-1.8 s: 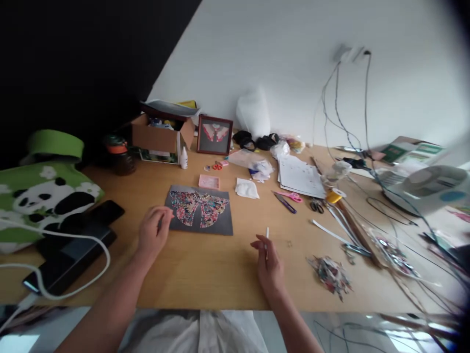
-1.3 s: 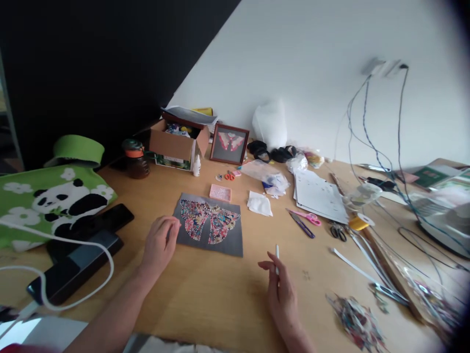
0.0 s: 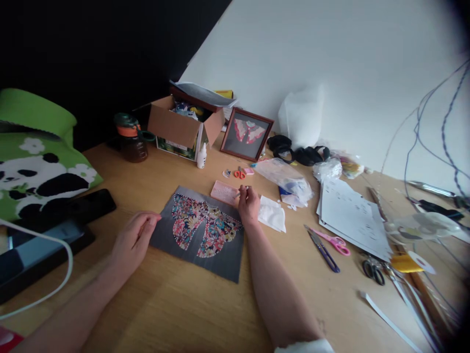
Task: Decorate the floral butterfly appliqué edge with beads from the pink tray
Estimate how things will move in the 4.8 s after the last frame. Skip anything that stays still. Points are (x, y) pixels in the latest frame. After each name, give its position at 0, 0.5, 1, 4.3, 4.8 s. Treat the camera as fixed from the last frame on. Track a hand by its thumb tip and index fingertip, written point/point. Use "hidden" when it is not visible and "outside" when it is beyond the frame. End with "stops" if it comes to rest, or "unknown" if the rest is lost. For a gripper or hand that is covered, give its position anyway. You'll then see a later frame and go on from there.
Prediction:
white bead picker pen: (242, 193) (240, 193) (240, 193) (222, 247) (215, 240)
left hand: (154, 219)/(160, 220) (154, 219)/(159, 217) (155, 218)/(159, 216) (159, 243)/(162, 224) (156, 247)/(162, 232)
right hand: (243, 186)/(241, 196) (242, 186)/(240, 196) (241, 186)/(239, 196) (245, 236)/(225, 240) (233, 231)/(218, 237)

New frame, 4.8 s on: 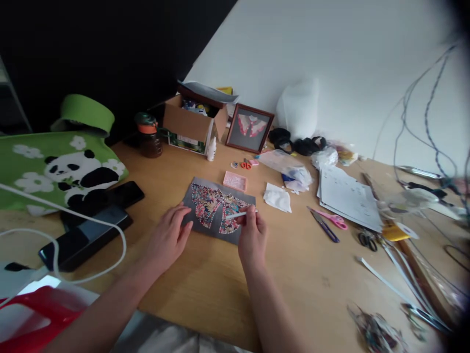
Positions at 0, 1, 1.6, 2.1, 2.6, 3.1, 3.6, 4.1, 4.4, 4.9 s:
white bead picker pen: (238, 215) (215, 215) (212, 217) (212, 217) (211, 217) (210, 217) (213, 216) (228, 211) (246, 195) (220, 213)
left hand: (189, 223)/(191, 212) (184, 231)/(196, 228) (184, 234)/(196, 228) (184, 235)/(196, 228) (184, 235)/(196, 230) (185, 236)/(196, 230) (185, 236)/(197, 230) (183, 235)/(197, 228) (183, 233)/(197, 227) (184, 231)/(195, 226)
right hand: (254, 204)/(239, 213) (223, 205)/(217, 215) (216, 211)/(216, 223) (217, 210)/(217, 222) (215, 210)/(214, 221) (215, 210)/(214, 221) (217, 209)/(215, 219) (236, 201)/(229, 210) (255, 187)/(246, 194) (226, 213)/(225, 213)

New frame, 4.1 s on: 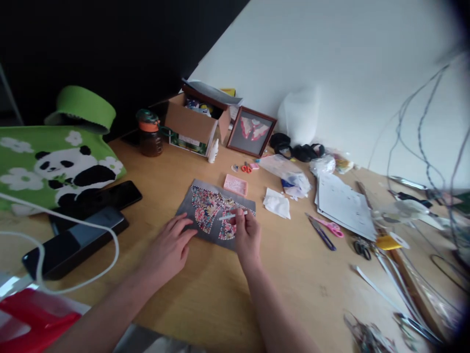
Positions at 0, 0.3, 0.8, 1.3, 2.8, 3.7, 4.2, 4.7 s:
white bead picker pen: (231, 217) (250, 201) (222, 219) (218, 224) (215, 227) (238, 217) (247, 216) (296, 233)
left hand: (182, 240)/(197, 233) (183, 238)/(198, 232) (184, 236)/(196, 231) (184, 236)/(196, 232) (184, 237)/(197, 233) (183, 236)/(196, 232) (182, 234)/(195, 230) (178, 228)/(187, 220)
right hand: (240, 208)/(231, 216) (260, 194)/(249, 200) (228, 219)/(226, 218) (226, 225)/(222, 226) (223, 227)/(219, 229) (243, 218)/(240, 221) (253, 216)/(249, 217) (296, 228)/(289, 223)

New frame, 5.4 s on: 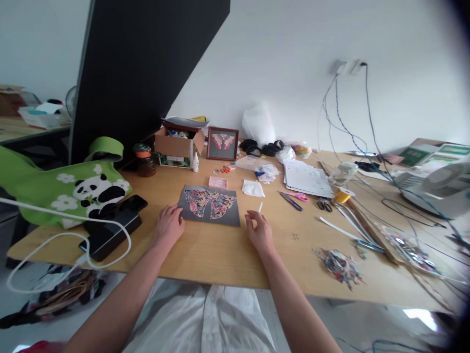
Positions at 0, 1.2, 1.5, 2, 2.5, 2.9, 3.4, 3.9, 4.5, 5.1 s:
white bead picker pen: (260, 209) (256, 210) (254, 209) (248, 210) (248, 210) (249, 211) (251, 210) (256, 207) (260, 210) (260, 212)
left hand: (178, 217)/(181, 209) (179, 218)/(183, 206) (181, 218)/(183, 204) (181, 219)/(182, 204) (179, 219)/(182, 209) (180, 219)/(183, 209) (180, 219)/(183, 209) (182, 216)/(187, 206) (182, 210)/(186, 201) (182, 210)/(186, 200)
right hand: (248, 217)/(246, 214) (245, 220)/(242, 218) (243, 220)/(240, 217) (238, 223)/(236, 218) (238, 223)/(236, 219) (239, 222)/(237, 220) (240, 221)/(238, 219) (245, 217)/(243, 215) (250, 217)/(248, 217) (249, 216)/(249, 217)

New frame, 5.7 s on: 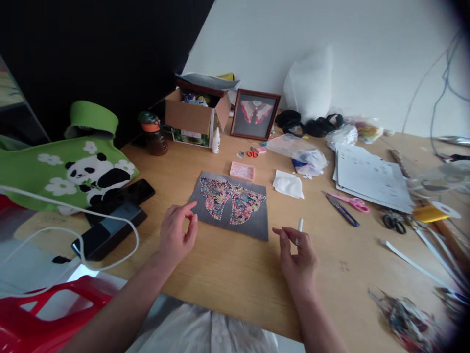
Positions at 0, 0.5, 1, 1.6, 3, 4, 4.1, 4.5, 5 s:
white bead picker pen: (300, 229) (300, 231) (303, 230) (314, 218) (254, 163) (256, 165) (256, 165) (261, 165) (256, 169)
left hand: (194, 216)/(198, 204) (197, 216)/(201, 204) (202, 219)/(205, 212) (250, 260)/(241, 262) (278, 280)/(263, 272) (274, 276)/(260, 274) stops
right hand: (281, 233)/(281, 231) (282, 234)/(282, 228) (285, 236)/(288, 225) (304, 222)/(304, 201) (255, 162)/(252, 164) (256, 165)/(255, 170) (256, 165)/(254, 170) (260, 161)/(256, 164) (258, 165)/(256, 172)

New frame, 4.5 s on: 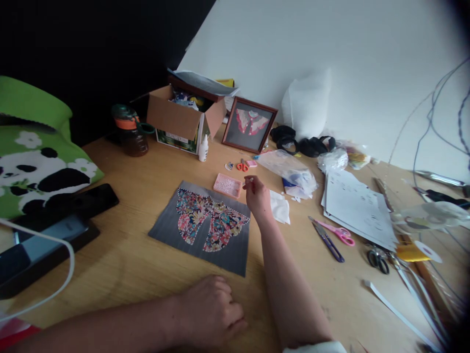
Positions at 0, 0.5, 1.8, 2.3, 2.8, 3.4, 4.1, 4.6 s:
white bead picker pen: (248, 183) (242, 187) (245, 184) (233, 230) (228, 238) stops
left hand: (245, 327)/(229, 322) (245, 327)/(228, 323) (244, 322)/(229, 319) (246, 325)/(231, 320) (246, 323)/(232, 320) (246, 325)/(232, 321) (248, 324)/(243, 310) (248, 324)/(243, 310)
right hand: (247, 180)/(242, 181) (245, 182)/(242, 190) (248, 179)/(243, 186) (238, 226)/(234, 232) (229, 237)/(227, 245) stops

